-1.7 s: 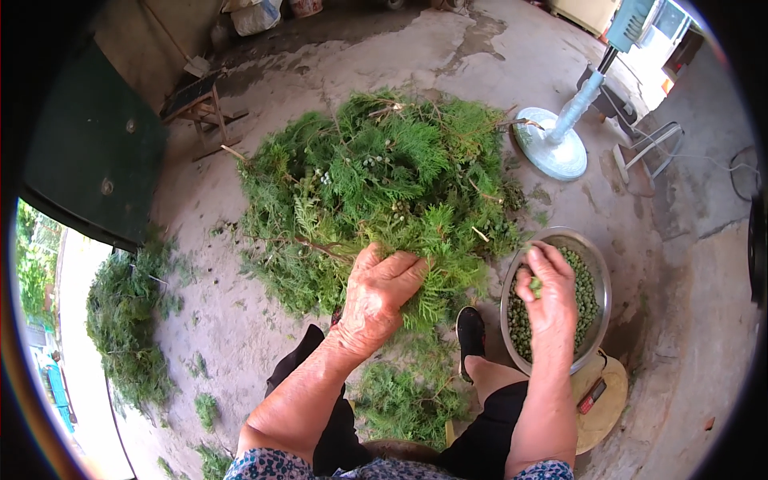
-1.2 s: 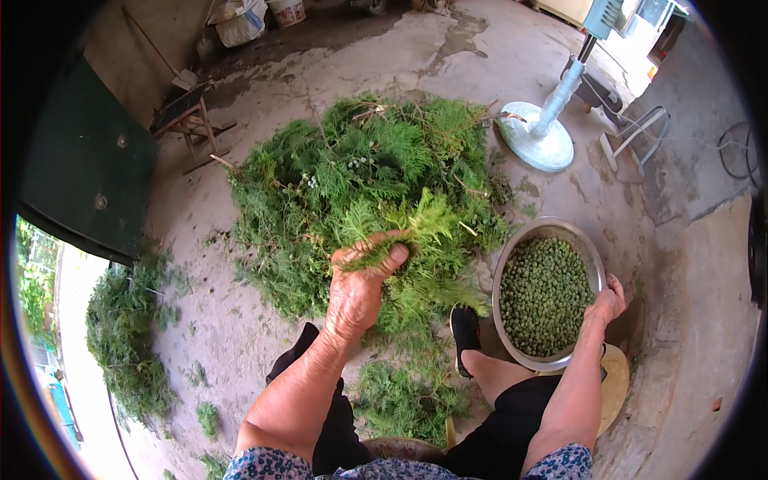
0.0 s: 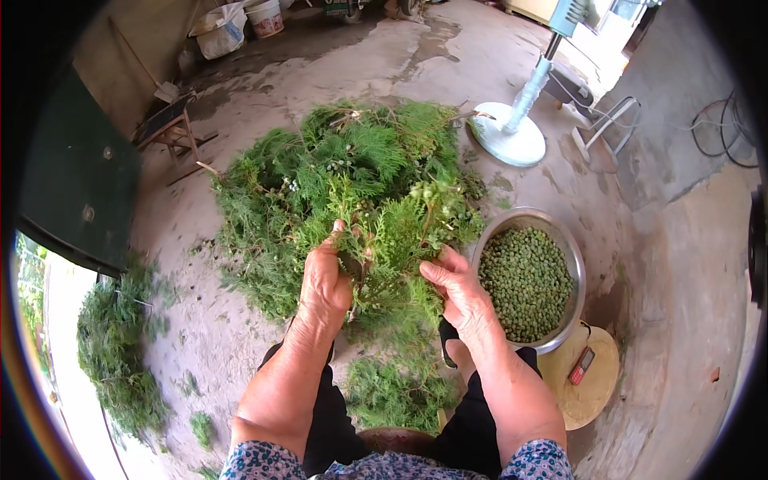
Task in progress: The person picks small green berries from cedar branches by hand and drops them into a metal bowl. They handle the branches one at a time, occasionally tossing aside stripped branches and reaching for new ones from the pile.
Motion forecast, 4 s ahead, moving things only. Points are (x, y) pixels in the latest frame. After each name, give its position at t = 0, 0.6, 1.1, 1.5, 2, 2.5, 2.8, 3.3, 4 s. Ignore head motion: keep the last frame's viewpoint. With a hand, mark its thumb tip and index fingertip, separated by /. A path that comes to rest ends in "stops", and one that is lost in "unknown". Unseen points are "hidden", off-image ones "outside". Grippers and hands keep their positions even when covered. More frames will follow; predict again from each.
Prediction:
cedar branch with berries: (390, 246) (384, 241) (372, 246) (383, 249) (381, 252) (384, 255) (383, 250) (396, 259) (395, 263)
left hand: (334, 221)/(350, 227) (363, 238)/(356, 228) (373, 237)/(376, 232) (384, 251)/(386, 250) (389, 252)/(387, 254) (392, 252)/(393, 251) (386, 246)/(388, 247) (410, 258)/(410, 254) (413, 251)/(414, 247)
right hand: (421, 265)/(425, 245) (392, 262)/(398, 245) (432, 226)/(429, 224) (414, 232)/(416, 221) (387, 256)/(399, 232) (408, 242)/(407, 238) (453, 221)/(449, 213) (418, 235)/(423, 223) (429, 239)/(424, 238)

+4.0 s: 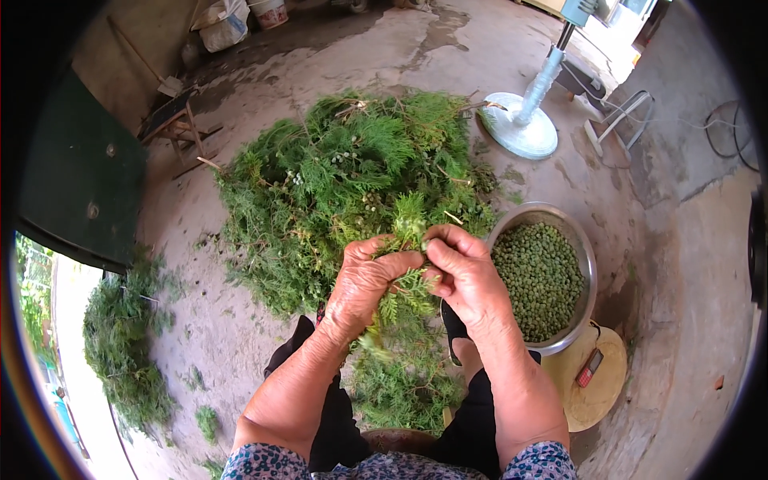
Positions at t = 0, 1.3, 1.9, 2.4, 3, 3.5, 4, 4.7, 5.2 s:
cedar branch with berries: (401, 266) (408, 275) (410, 278) (407, 281) (410, 291) (405, 274) (399, 274) (400, 335) (368, 416)
left hand: (420, 255)/(422, 250) (427, 250)/(432, 252) (429, 266)/(401, 283) (429, 267)/(418, 278) (427, 284)/(415, 281) (411, 241)/(413, 254) (396, 223)/(394, 241) (407, 312)/(406, 287) (390, 397)/(385, 391)
right hand: (438, 242)/(433, 240) (460, 279)/(458, 270) (474, 261)/(476, 241) (491, 233)/(483, 235) (435, 266)/(433, 255) (555, 248)/(554, 240) (585, 272)/(594, 257) (443, 327)/(438, 322) (409, 402)/(405, 379)

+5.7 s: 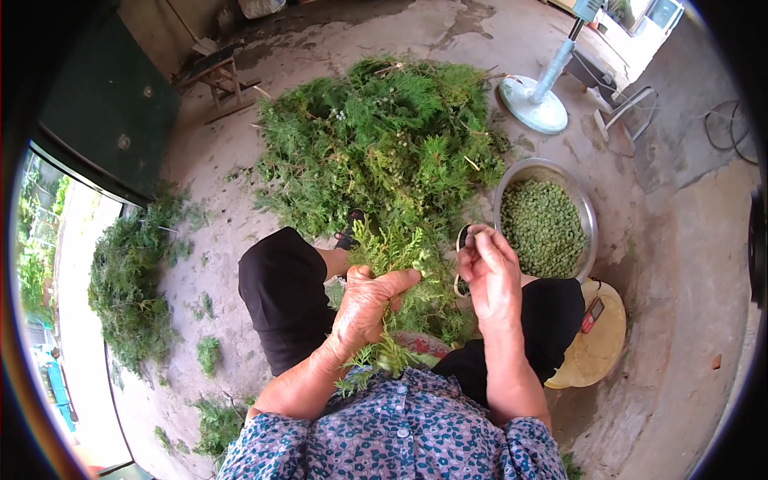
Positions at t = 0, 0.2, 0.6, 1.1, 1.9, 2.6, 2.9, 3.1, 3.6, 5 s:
cedar branch with berries: (386, 288) (385, 290) (391, 288) (360, 270) (385, 291) (384, 283) (365, 264) (373, 262) (383, 234) (276, 208)
left hand: (417, 272)/(391, 271) (411, 274)/(392, 278) (417, 279)/(408, 275) (357, 214)/(359, 224) (401, 275)/(379, 247) (405, 259)/(398, 264) (356, 218)/(361, 229) (352, 217)/(363, 227) (354, 206)/(361, 213) (279, 270)/(281, 255)
right hand: (481, 234)/(470, 232) (433, 263)/(438, 238) (434, 254)/(429, 252) (591, 225)/(585, 220) (504, 213)/(502, 191) (473, 211)/(468, 209) (544, 221)/(535, 216) (442, 287)/(438, 271) (434, 291)/(430, 284) (431, 314)/(425, 310)

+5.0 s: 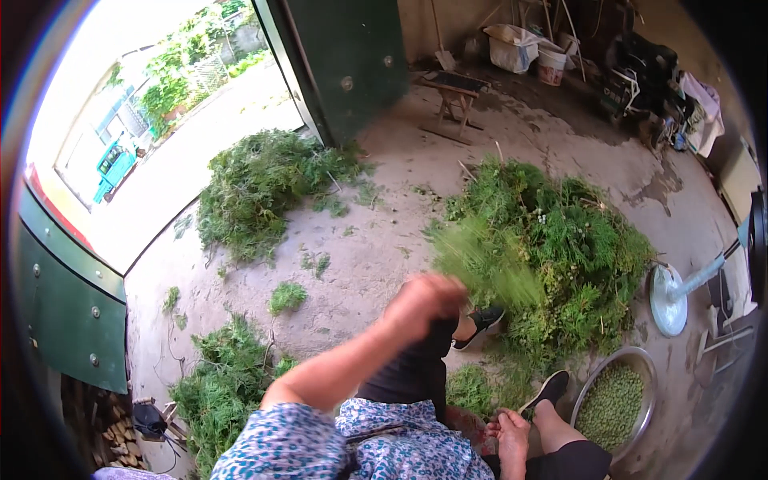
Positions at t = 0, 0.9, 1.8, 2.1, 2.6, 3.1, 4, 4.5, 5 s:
small cedar sprig: hidden hidden hidden hidden (533, 368) (553, 352) (606, 302) stops
left hand: (448, 309)/(458, 299) (474, 293)/(474, 287) (559, 286)/(562, 273) (570, 269)/(571, 272) (572, 269)/(567, 275) (576, 274)/(577, 274) (597, 315)/(600, 308) (598, 322)/(596, 318) (602, 299)/(602, 300)
right hand: (502, 416)/(499, 410) (569, 401)/(566, 394) (524, 381)/(521, 383) (528, 391)/(534, 388) (526, 366)/(533, 372) (545, 351)/(546, 361) (616, 312)/(622, 299) (610, 316)/(616, 305) (625, 322)/(626, 319)

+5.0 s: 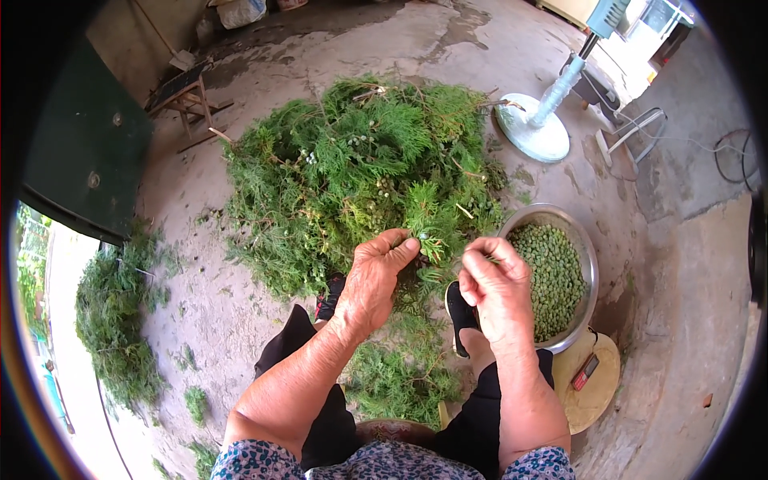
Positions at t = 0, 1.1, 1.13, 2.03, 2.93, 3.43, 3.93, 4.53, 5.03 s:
small cedar sprig: (428, 244) (441, 258) (443, 256) (444, 260) (418, 266) hidden hidden hidden hidden
left hand: (415, 240)/(420, 236) (428, 248)/(433, 252) (428, 248)/(434, 252) (429, 251)/(434, 259) (415, 251)/(419, 256) (434, 420)/(448, 403) (404, 380)/(418, 378) (364, 311)/(369, 286) (352, 322)/(368, 284)
right hand: (469, 257)/(469, 249) (437, 275)/(447, 260) (439, 275)/(447, 259) (450, 267)/(445, 248) (524, 259)/(522, 247) (586, 270)/(588, 264) (559, 263)/(559, 256) (418, 324)/(418, 308) (411, 346)/(409, 337)

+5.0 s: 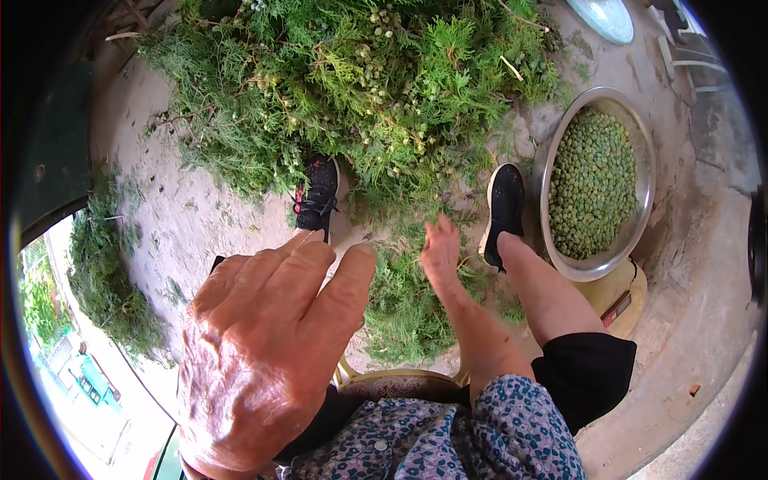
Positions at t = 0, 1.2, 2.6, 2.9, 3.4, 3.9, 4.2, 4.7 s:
left hand: (334, 320)/(358, 247) (357, 332)/(379, 264) (384, 347)/(404, 291) (384, 346)/(406, 294) (364, 318)/(380, 275) (358, 333)/(376, 282) (371, 340)/(396, 286) (383, 348)/(402, 290)
right hand: (427, 244)/(425, 231) (455, 219)/(453, 221) (441, 208)/(446, 204) (466, 206)/(474, 200) (511, 183)/(518, 180) (511, 164)/(511, 152) (465, 172)/(467, 160) (482, 141)/(478, 131)

